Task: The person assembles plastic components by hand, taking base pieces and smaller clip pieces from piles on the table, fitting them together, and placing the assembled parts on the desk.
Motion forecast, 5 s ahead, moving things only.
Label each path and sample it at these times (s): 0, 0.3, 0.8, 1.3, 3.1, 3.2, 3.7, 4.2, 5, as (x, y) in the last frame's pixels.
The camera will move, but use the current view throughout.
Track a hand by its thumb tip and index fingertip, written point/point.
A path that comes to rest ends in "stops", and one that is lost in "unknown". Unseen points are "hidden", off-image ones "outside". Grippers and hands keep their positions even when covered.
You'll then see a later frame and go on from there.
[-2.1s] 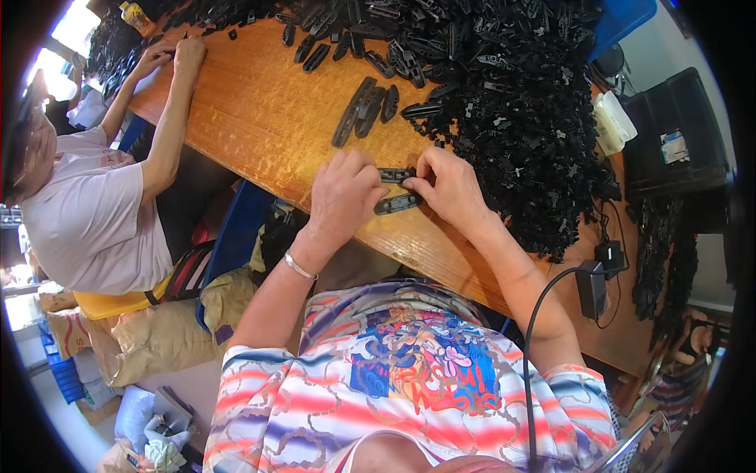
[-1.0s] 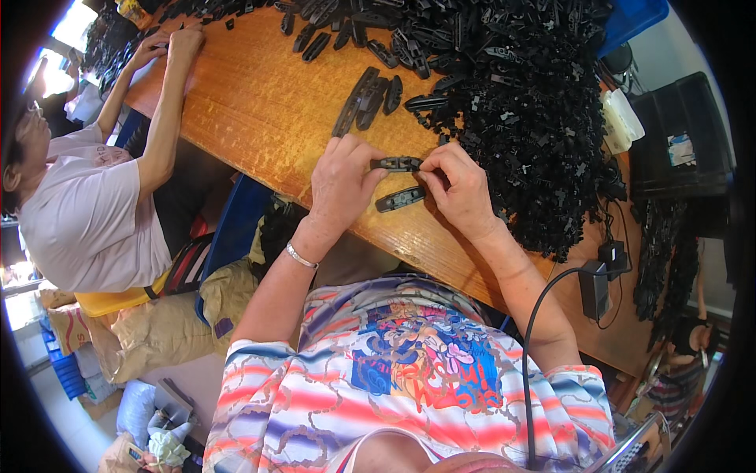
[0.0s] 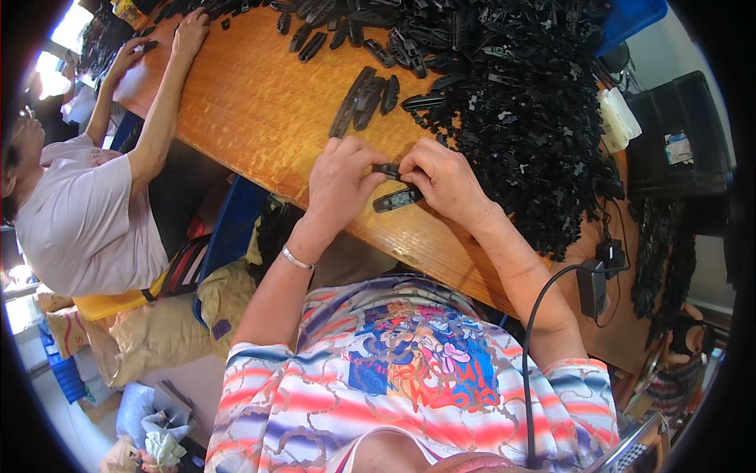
black plastic base piece: (391, 171) (396, 179) (399, 195) stops
black plastic base piece: (423, 102) (423, 102) (423, 102) (428, 100) (384, 159) (383, 158) (399, 163) (398, 182) (398, 182)
black plastic base piece: (364, 112) (364, 112) (364, 112) (364, 112) (364, 112) (364, 112) (364, 112) (366, 113) (389, 147)
left hand: (378, 177)/(381, 163) (384, 174)/(379, 170) (394, 158)/(391, 152) (412, 108)/(419, 96) (377, 165)/(376, 153) (378, 164)/(375, 153) (386, 157)/(378, 156) (370, 137)/(360, 128) (378, 156)/(373, 146)
right hand: (407, 176)/(410, 170) (398, 176)/(410, 173) (427, 166)/(438, 164) (422, 128)/(424, 123) (402, 159)/(401, 156) (403, 161)/(404, 157) (400, 160)/(415, 152) (439, 168)/(450, 167) (436, 162)/(439, 158)

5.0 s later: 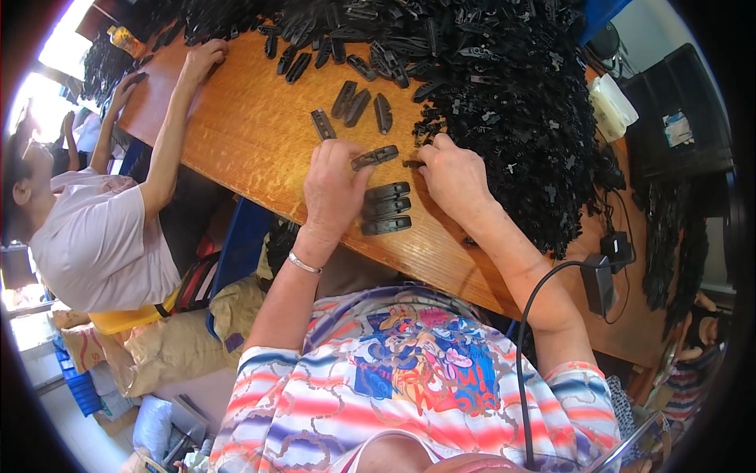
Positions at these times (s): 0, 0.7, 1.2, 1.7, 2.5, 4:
black plastic base piece: (374, 157) (380, 158) (379, 158) (377, 160) (374, 159) (396, 177)
small black clip piece: (412, 163) (394, 154) (387, 158) (383, 157) (378, 158) hidden
left hand: (367, 167)/(361, 157) (370, 169)/(365, 153) (382, 169)/(378, 166) (381, 164)/(381, 165) (365, 170)/(362, 156) (409, 205)/(403, 178)
right hand: (426, 169)/(429, 164) (407, 159)/(409, 152) (398, 162)/(397, 152) (396, 168)/(389, 151) (391, 157)/(387, 155) (455, 186)/(464, 185)

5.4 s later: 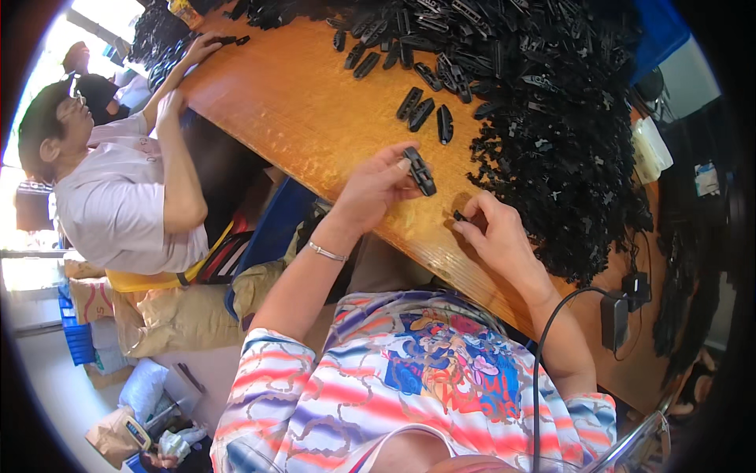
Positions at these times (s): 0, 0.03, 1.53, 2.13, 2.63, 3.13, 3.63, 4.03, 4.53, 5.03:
black plastic base piece: (419, 171) (418, 173) (428, 206) (429, 206) (439, 210) (436, 205) stops
small black clip piece: (459, 216) (455, 216) (436, 206) (435, 207) hidden hidden hidden hidden hidden hidden
left hand: (400, 160)/(408, 144) (402, 162)/(411, 146) (419, 214)/(419, 200) (418, 211)/(420, 199) (431, 205)/(422, 199) (430, 205)/(420, 200) (429, 200)/(420, 199) (223, 27)/(149, 31) (302, 54)/(234, 21) (394, 152)/(386, 120)
right hand: (457, 225)/(469, 218) (456, 224)/(468, 217) (445, 211)/(450, 206) (447, 211)/(448, 209) (445, 210)/(460, 205) (447, 207)/(460, 204) stops

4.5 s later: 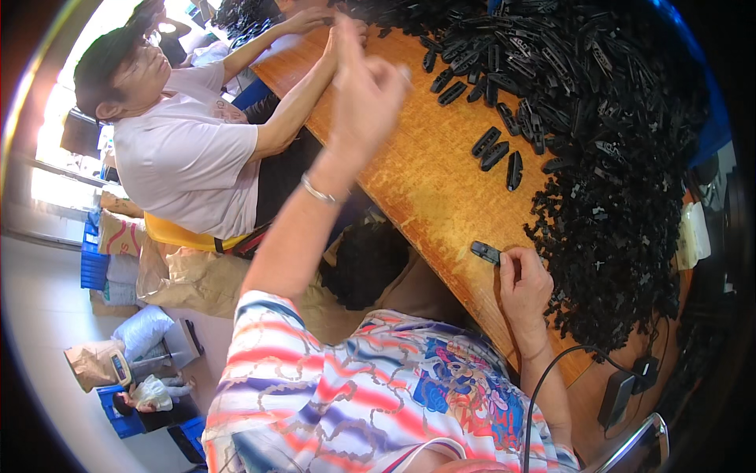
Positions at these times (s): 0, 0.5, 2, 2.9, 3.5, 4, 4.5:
black plastic base piece: (487, 252) (486, 251) (478, 264) stops
black plastic base piece: (514, 170) (514, 170) (498, 203) (498, 217) stops
small black clip piece: hidden hidden (523, 232) (511, 229) (511, 229) (514, 229) (503, 228)
left hand: (401, 74)/(338, 20) (464, 190)/(464, 157) (488, 197)/(505, 192) (486, 208)/(499, 199) (483, 215)/(491, 202) (481, 244)/(488, 229) (487, 225)/(499, 213)
right hand: (504, 256)/(510, 256) (500, 255)/(507, 257) (522, 241)/(529, 227) (514, 239)/(521, 236) (515, 239)/(522, 235) (518, 237)/(524, 235) (508, 231)/(513, 229)

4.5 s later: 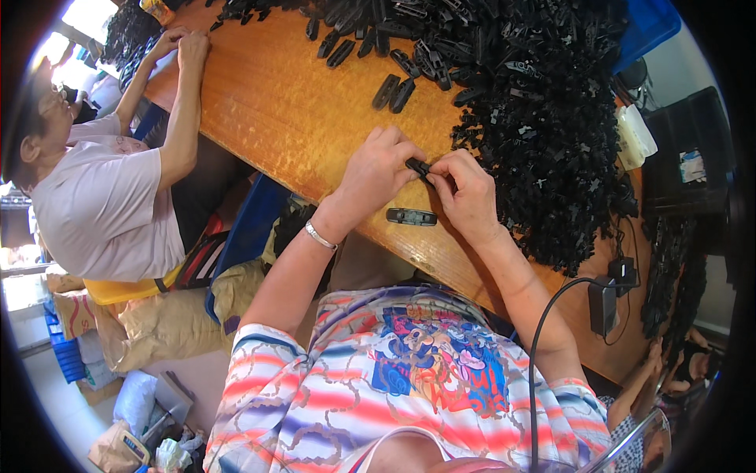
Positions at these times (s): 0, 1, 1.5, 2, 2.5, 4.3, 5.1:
black plastic base piece: (419, 168) (414, 200) stops
black plastic base piece: (402, 96) (402, 96) (415, 107) (410, 136) (410, 140) (422, 184) (421, 190)
black plastic base piece: (385, 91) (385, 91) (396, 89) (393, 92) (393, 92) (393, 92) (410, 116)
left hand: (411, 175)/(420, 158) (400, 163)/(394, 156) (398, 113)/(395, 107) (398, 144)/(394, 135) (399, 148)/(394, 135) (411, 177)/(403, 174) (398, 119)/(397, 109)
right hand: (434, 174)/(439, 170) (448, 168)/(453, 168) (461, 150)/(456, 144) (441, 151)/(448, 146) (432, 154)/(437, 149) (426, 184)/(440, 179) (460, 150)/(453, 141)

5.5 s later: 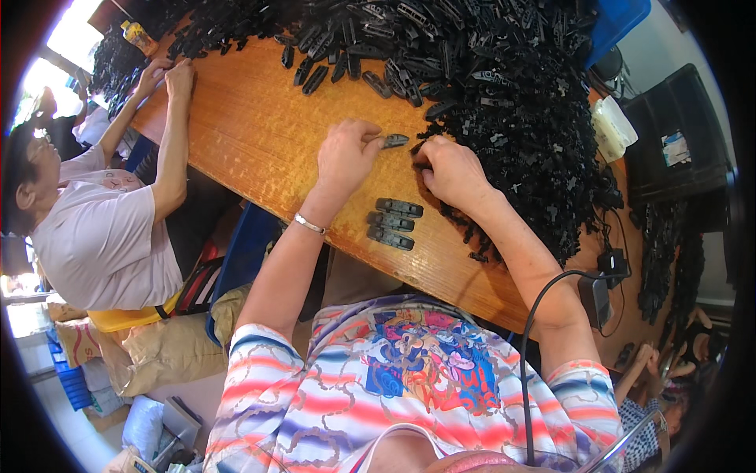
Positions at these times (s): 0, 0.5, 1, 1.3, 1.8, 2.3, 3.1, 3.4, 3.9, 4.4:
black plastic base piece: (390, 141) (384, 164) (382, 168) (381, 172) (394, 181) (391, 188) stops
black plastic base piece: (377, 84) (377, 84) (377, 84) (377, 84) (377, 84) (375, 82) (390, 142) (386, 144) (388, 145) (388, 151)
small black clip piece: (417, 157) (397, 162) (391, 170) (389, 173) hidden hidden hidden hidden hidden hidden
small black clip piece: hidden hidden hidden hidden hidden (421, 143) (410, 146) stops
left hand: (379, 143)/(373, 135) (378, 172)/(377, 160) (379, 176)/(380, 163) (380, 178)/(381, 165) (385, 169)/(380, 166) (367, 107)/(378, 94) (384, 146)/(381, 132) (378, 152)/(375, 140) (376, 150)/(375, 138) (377, 144)/(387, 132)
right hand: (427, 169)/(425, 160) (404, 168)/(414, 160) (400, 175)/(405, 168) (396, 176)/(398, 169) (396, 175)/(412, 171) (433, 147)/(431, 145) (412, 156)/(420, 149) (409, 153)/(412, 147) (411, 155)/(415, 151) (416, 158)/(420, 153)

